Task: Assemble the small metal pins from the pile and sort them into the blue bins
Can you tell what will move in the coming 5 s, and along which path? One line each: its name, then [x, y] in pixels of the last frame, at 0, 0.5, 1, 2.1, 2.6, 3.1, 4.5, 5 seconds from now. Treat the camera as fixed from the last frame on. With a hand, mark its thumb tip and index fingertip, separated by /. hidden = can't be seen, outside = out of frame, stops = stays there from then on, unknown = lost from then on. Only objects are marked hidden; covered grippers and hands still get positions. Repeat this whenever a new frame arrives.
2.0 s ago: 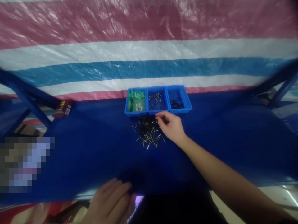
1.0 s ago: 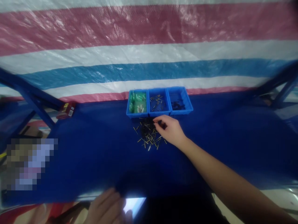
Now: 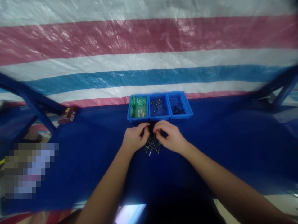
right hand: [158, 133]/[153, 133] [158, 126]/[160, 124] [157, 127]/[158, 125] [158, 127]/[155, 127] stops

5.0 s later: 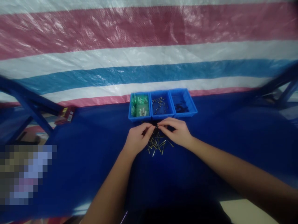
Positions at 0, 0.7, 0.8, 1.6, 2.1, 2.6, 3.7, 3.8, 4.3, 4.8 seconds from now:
left hand: [153, 128]/[153, 128] [154, 128]/[155, 126] [154, 128]/[155, 129] [156, 130]/[157, 123] [155, 129]/[155, 127] [152, 127]/[153, 128] [150, 127]/[152, 127] [150, 127]/[152, 127] [155, 128]/[155, 125] [156, 129]/[156, 126]
right hand: [160, 127]/[157, 125] [160, 128]/[156, 125] [160, 128]/[156, 125] [162, 127]/[158, 125] [161, 129]/[159, 127] [162, 125]/[162, 131] [161, 128]/[159, 127] [161, 128]/[159, 127] [160, 127]/[158, 126] [159, 129]/[157, 128]

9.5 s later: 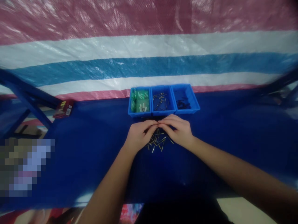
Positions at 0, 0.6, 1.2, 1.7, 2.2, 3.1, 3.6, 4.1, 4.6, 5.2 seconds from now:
right hand: [160, 125]/[158, 124] [161, 124]/[157, 122] [159, 127]/[155, 124] [161, 123]/[158, 121] [162, 124]/[160, 122] [162, 123]/[162, 128] [161, 124]/[159, 124] [161, 124]/[161, 127] [162, 123]/[161, 127] [161, 123]/[159, 125]

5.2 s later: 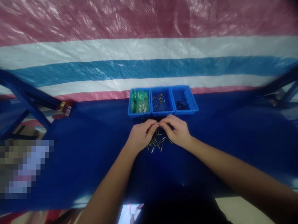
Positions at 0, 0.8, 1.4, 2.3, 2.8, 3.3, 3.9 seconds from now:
right hand: [161, 124]/[159, 126] [159, 126]/[157, 125] [161, 124]/[159, 123] [161, 123]/[160, 123] [162, 121]/[162, 122] [166, 112]/[166, 108] [165, 120]/[163, 118]

